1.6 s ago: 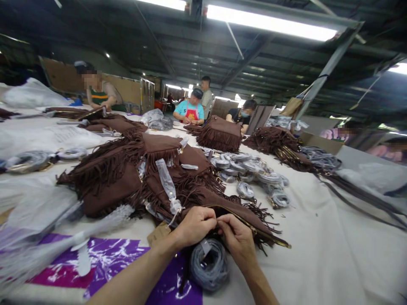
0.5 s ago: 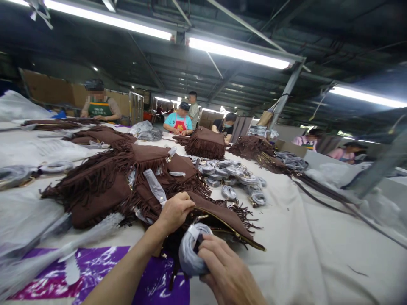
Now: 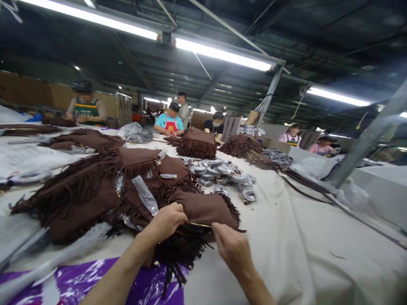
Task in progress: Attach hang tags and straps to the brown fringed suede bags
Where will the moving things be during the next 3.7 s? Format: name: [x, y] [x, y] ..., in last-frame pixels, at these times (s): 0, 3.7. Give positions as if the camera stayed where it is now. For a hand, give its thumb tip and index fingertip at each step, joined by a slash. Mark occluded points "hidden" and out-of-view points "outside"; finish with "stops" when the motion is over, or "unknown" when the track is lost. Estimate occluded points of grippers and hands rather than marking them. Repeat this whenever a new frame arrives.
brown fringed suede bag: [198, 219] [158, 215]
left hand: [184, 219]/[186, 225] [62, 259]/[68, 260]
right hand: [221, 228]/[214, 225] [135, 242]/[131, 233]

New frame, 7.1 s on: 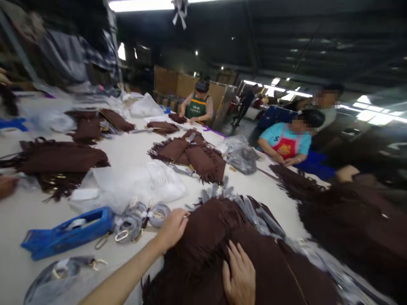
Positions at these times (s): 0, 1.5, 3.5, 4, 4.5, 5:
left hand: [184, 224]/[190, 220] outside unknown

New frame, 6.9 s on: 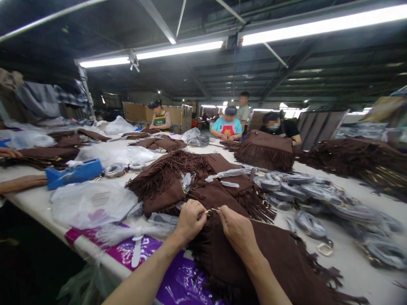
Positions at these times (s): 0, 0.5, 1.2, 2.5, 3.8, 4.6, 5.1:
left hand: [205, 213]/[206, 218] [203, 216]/[204, 220] [202, 212]/[208, 221] [206, 211]/[209, 216] [206, 211]/[206, 214] [201, 208]/[200, 208] [211, 220]/[210, 223]
right hand: [219, 212]/[219, 219] [214, 216]/[218, 226] [212, 217]/[214, 226] [211, 204]/[210, 213] [212, 208]/[211, 214] [227, 229]/[225, 229] [216, 210]/[211, 214]

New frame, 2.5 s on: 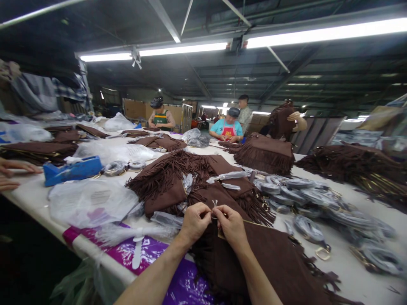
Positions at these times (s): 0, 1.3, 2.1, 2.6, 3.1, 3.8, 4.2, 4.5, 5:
brown fringed suede bag: [254, 261] [253, 258] [256, 262] [256, 262] [256, 262] [256, 262] [256, 262] [247, 255] [248, 256]
brown cardboard hang tag: hidden hidden [224, 233] hidden hidden [218, 215] [206, 208] [172, 190] hidden
left hand: [209, 213]/[212, 219] [208, 214]/[208, 217] [204, 211]/[203, 211] [215, 223]/[214, 226] [213, 218]/[219, 221] [210, 215]/[209, 213] [203, 209]/[199, 205] [179, 192]/[173, 192] [194, 239]/[203, 217]
right hand: [214, 207]/[213, 215] [215, 211]/[213, 217] [230, 232]/[228, 232] [219, 213]/[214, 217] [224, 207]/[218, 205] [224, 211]/[216, 213] [222, 220]/[216, 222] [227, 221]/[219, 211] [253, 229]/[250, 227]

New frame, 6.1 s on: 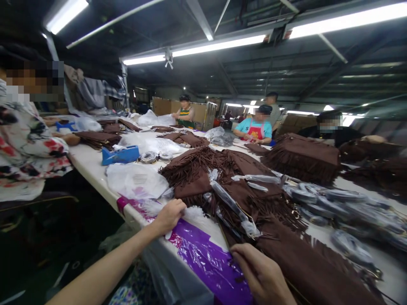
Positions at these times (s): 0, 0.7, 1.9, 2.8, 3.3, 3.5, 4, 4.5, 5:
brown fringed suede bag: [305, 267] [305, 267] [305, 267] [319, 274] [356, 303] stops
coiled strap with gold clasps: [350, 247] [350, 247] [350, 247] [375, 237] [297, 304] outside outside outside outside
left hand: [182, 213]/[185, 215] [182, 213]/[184, 217] outside [285, 273]/[293, 269] [306, 272]/[305, 276] [283, 262]/[283, 282] [288, 279]/[292, 266] [314, 300]/outside [328, 286]/[321, 295]
right hand: [235, 255]/[230, 257] [204, 213]/[202, 216] outside [388, 228]/[387, 240] [334, 259]/[321, 262] [329, 277]/[316, 275] [309, 289]/outside [318, 296]/[300, 262] outside/[359, 284]

